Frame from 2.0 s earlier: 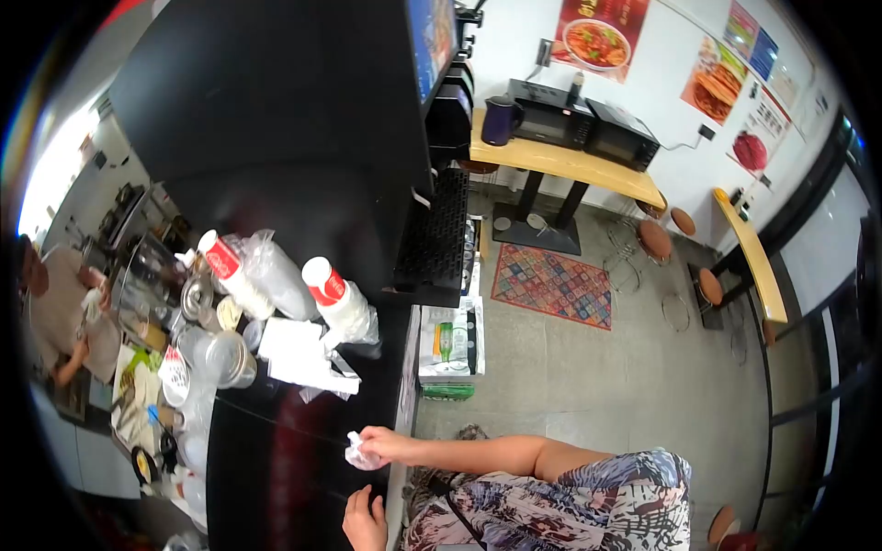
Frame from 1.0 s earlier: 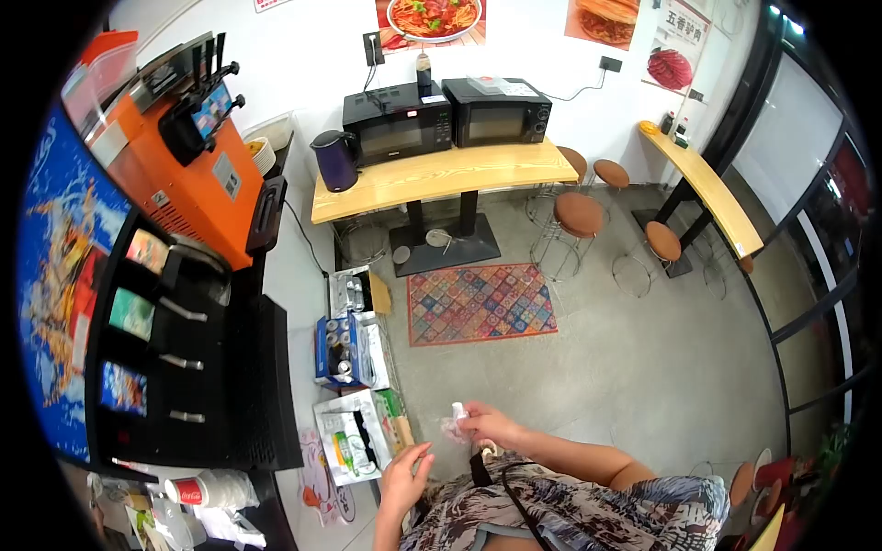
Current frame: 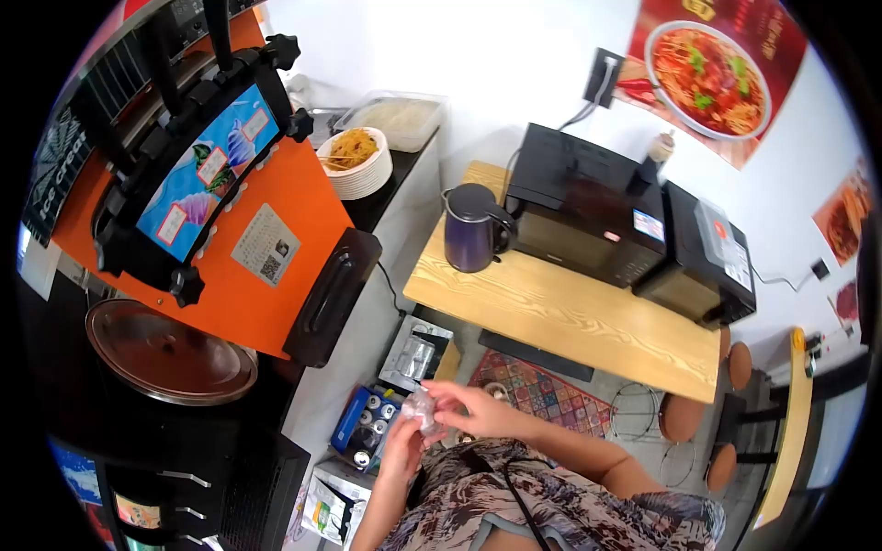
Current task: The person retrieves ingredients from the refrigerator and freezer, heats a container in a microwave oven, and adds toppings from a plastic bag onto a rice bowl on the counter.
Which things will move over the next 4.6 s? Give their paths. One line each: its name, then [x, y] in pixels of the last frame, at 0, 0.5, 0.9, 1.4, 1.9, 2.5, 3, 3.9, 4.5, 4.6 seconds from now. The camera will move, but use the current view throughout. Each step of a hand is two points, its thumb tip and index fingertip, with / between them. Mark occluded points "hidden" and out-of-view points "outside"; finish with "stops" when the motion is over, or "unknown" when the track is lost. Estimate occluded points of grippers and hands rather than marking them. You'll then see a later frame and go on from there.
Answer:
small plastic bag of pinkish food: [419, 409] [413, 284] [398, 210] [358, 194] [355, 192] [358, 198] [424, 210] [636, 371] [656, 359] [647, 348]
clear plastic container: [717, 238] [717, 238] [717, 238] [717, 238] [717, 238] [717, 238] [717, 238] [643, 325] [641, 344] [643, 344]
clear lid with orange sticker: [721, 233] [721, 233] [721, 233] [721, 233] [721, 233] [721, 233] [721, 233] [647, 321] [650, 328] [652, 329]
left hand: [420, 420]/[426, 403] [390, 265]/[412, 273] [386, 190]/[393, 191] [343, 178]/[347, 182] [342, 173]/[345, 178] [347, 178]/[349, 181] [409, 182]/[421, 192] [645, 351]/[639, 345] [652, 345]/[653, 345] [640, 337]/[641, 342]
right hand: [440, 415]/[426, 385] [390, 144]/[390, 148] [379, 146]/[380, 147] [376, 146]/[379, 143] [374, 145]/[375, 144] [378, 145]/[381, 146] [565, 134]/[564, 130] [689, 349]/[689, 337] [679, 345]/[682, 341] [682, 344]/[684, 339]

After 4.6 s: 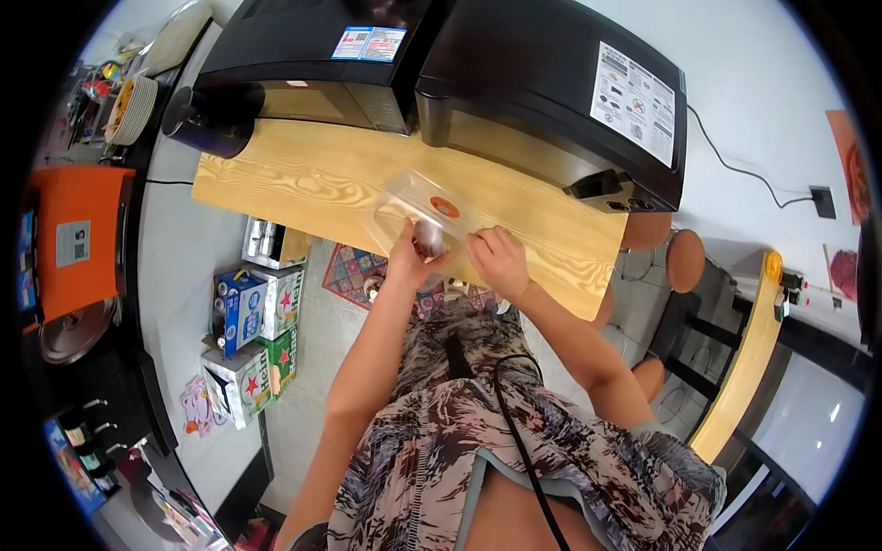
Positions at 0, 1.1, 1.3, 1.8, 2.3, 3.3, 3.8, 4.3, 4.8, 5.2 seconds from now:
small plastic bag of pinkish food: [429, 240] hidden hidden hidden hidden [597, 304] [594, 302] [580, 294] hidden hidden
clear plastic container: [420, 233] [410, 231] [412, 232] [418, 231] [417, 230] [589, 311] [584, 311] [569, 303] [495, 130] hidden
clear lid with orange sticker: [438, 209] [411, 226] [411, 226] [418, 226] [418, 225] [591, 311] [585, 310] [571, 302] [499, 127] hidden
black microwave door: [507, 145] [507, 145] [507, 145] [507, 145] [507, 145] [457, 134] [452, 132] [449, 180] [371, 211] [433, 193]
left hand: [406, 223]/[423, 228] [373, 234]/[353, 220] [363, 216]/[352, 199] [367, 222]/[366, 205] [366, 224]/[365, 206] [574, 184]/[547, 172] [578, 184]/[549, 175] [511, 265]/[496, 243] [391, 321]/[386, 300] [487, 269]/[475, 266]
right hand: [470, 249]/[472, 242] [459, 235]/[458, 208] [469, 240]/[476, 222] [477, 243]/[475, 236] [473, 236]/[472, 233] [580, 361]/[585, 358] [579, 360]/[585, 358] [562, 353]/[569, 339] [489, 129]/[499, 132] [552, 216]/[545, 218]

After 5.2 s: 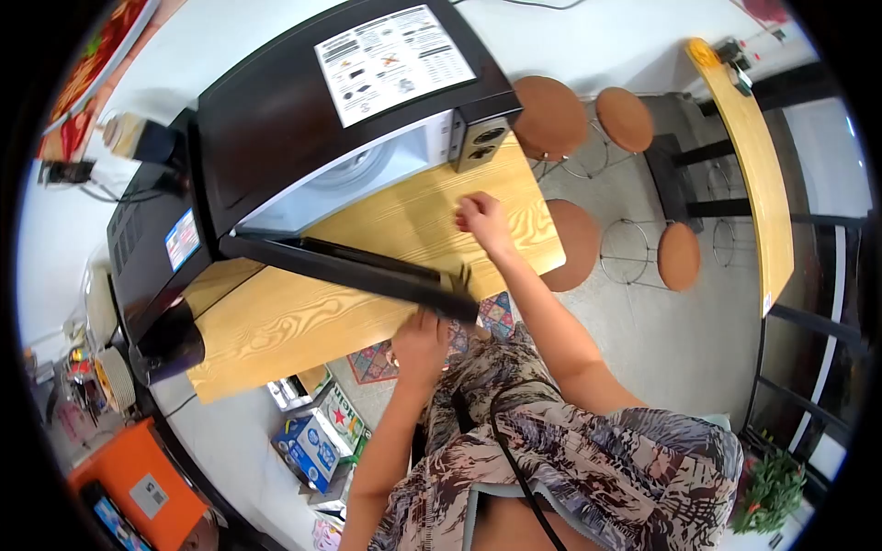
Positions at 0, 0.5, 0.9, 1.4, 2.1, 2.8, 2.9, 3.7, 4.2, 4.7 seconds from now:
black microwave door: [351, 273] [339, 206] [339, 206] [339, 206] [339, 206] [339, 206] [339, 206] [339, 206] hidden hidden
left hand: [447, 299]/[436, 304] [449, 201]/[434, 199] [420, 345]/[413, 337] [415, 383]/[404, 371] [397, 414]/[386, 407] [398, 424]/[385, 417] [397, 425]/[383, 419] [374, 450]/[368, 448] [391, 507]/[395, 495] [427, 541]/[434, 535]
right hand: [472, 197]/[468, 203] [480, 157]/[488, 165] [479, 155]/[482, 168] [479, 151]/[474, 167] [478, 149]/[469, 166] [472, 161]/[475, 171] [475, 172]/[476, 178] [380, 345]/[386, 335] [349, 428]/[353, 418] outside/[353, 550]

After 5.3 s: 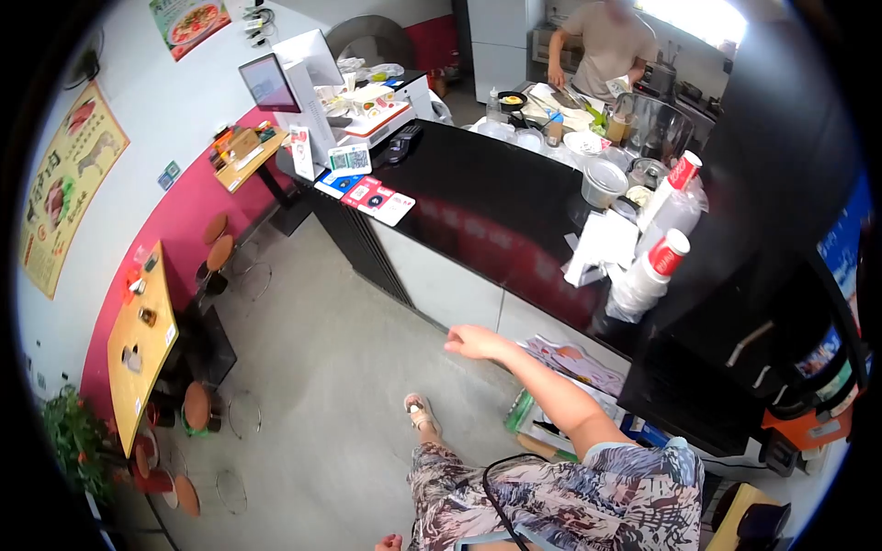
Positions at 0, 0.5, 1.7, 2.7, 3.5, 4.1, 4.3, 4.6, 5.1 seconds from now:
black bowl of rice with egg: [511, 101] [511, 101] [511, 100] [477, 204] [455, 217] [446, 208] [446, 208] hidden hidden
left hand: [399, 533]/[394, 529] [351, 254]/[350, 248] [443, 160]/[443, 151] [430, 184]/[435, 186] [281, 355]/[281, 355] [223, 224]/[224, 223] [219, 199]/[220, 199] [228, 181]/[228, 183] [260, 134]/[261, 135]
right hand: [447, 347]/[452, 341] [458, 200]/[464, 205] [513, 103]/[515, 106] [494, 211]/[499, 217] [431, 212]/[441, 209] [255, 193]/[258, 195] [248, 184]/[252, 186] [253, 155]/[257, 157] [302, 121]/[304, 124]

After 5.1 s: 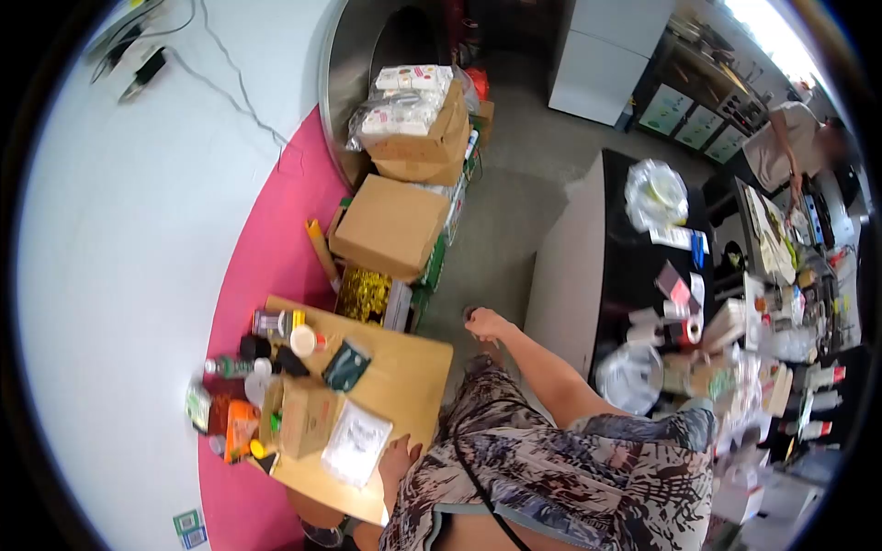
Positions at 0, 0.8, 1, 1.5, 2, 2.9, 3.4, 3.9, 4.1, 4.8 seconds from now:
white freezer door: [595, 79] [595, 79] [595, 79] [595, 79] [595, 69] [651, 118] [649, 115] [646, 87] [646, 87] [652, 91]
small plastic bag of yellow topping: hidden hidden hidden hidden hidden hidden hidden [603, 61] [597, 70] [666, 63]
left hand: [418, 445]/[406, 434] [471, 178]/[465, 176] [499, 131]/[495, 129] [561, 42]/[551, 39] [577, 25]/[569, 30] [592, 71]/[592, 74] [592, 78]/[591, 77] [595, 84]/[594, 83] [596, 83]/[595, 83] [594, 75]/[593, 79]
right hand: [467, 324]/[477, 330] [548, 202]/[549, 210] [536, 159]/[538, 167] [584, 118]/[583, 123] [611, 85]/[609, 89] [665, 84]/[675, 97] [666, 81]/[678, 92] [610, 69]/[609, 69] [590, 70]/[591, 71] [669, 69]/[672, 74]

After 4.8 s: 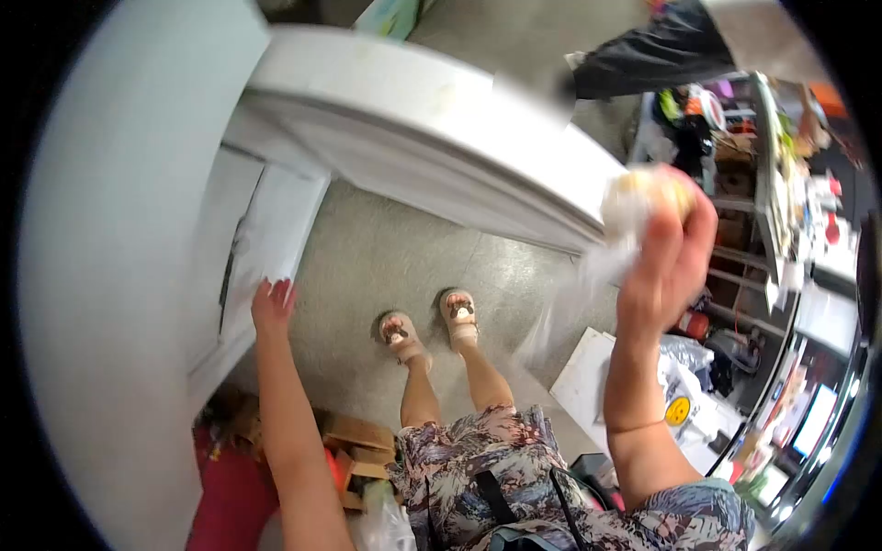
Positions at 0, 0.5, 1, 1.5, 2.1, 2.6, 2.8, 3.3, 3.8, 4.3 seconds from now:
white freezer door: [434, 145] [405, 252] [368, 269] [368, 269] hidden hidden hidden hidden hidden hidden
white freezer drawer: [248, 255] [499, 530] hidden hidden hidden hidden hidden hidden hidden hidden
small plastic bag of yellow topping: [637, 214] [580, 391] [675, 542] [697, 527] [687, 550] [671, 532] [661, 528] [659, 526] [723, 500] [748, 471]
left hand: [269, 279]/[277, 278] [566, 503]/[570, 480] outside/[688, 542] [647, 547]/[655, 540] [697, 545]/[697, 539] [680, 524]/[677, 521] [680, 511]/[678, 507] [690, 514]/[689, 511] [720, 504]/[727, 494] [745, 474]/[747, 467]
right hand: [641, 202]/[641, 176] [602, 354]/[580, 352] [674, 536]/[667, 523] [695, 518]/[694, 520] [685, 535]/[688, 530] [668, 533]/[668, 531] [659, 527]/[658, 527] [658, 526]/[658, 524] [719, 496]/[720, 493] [746, 469]/[745, 465]

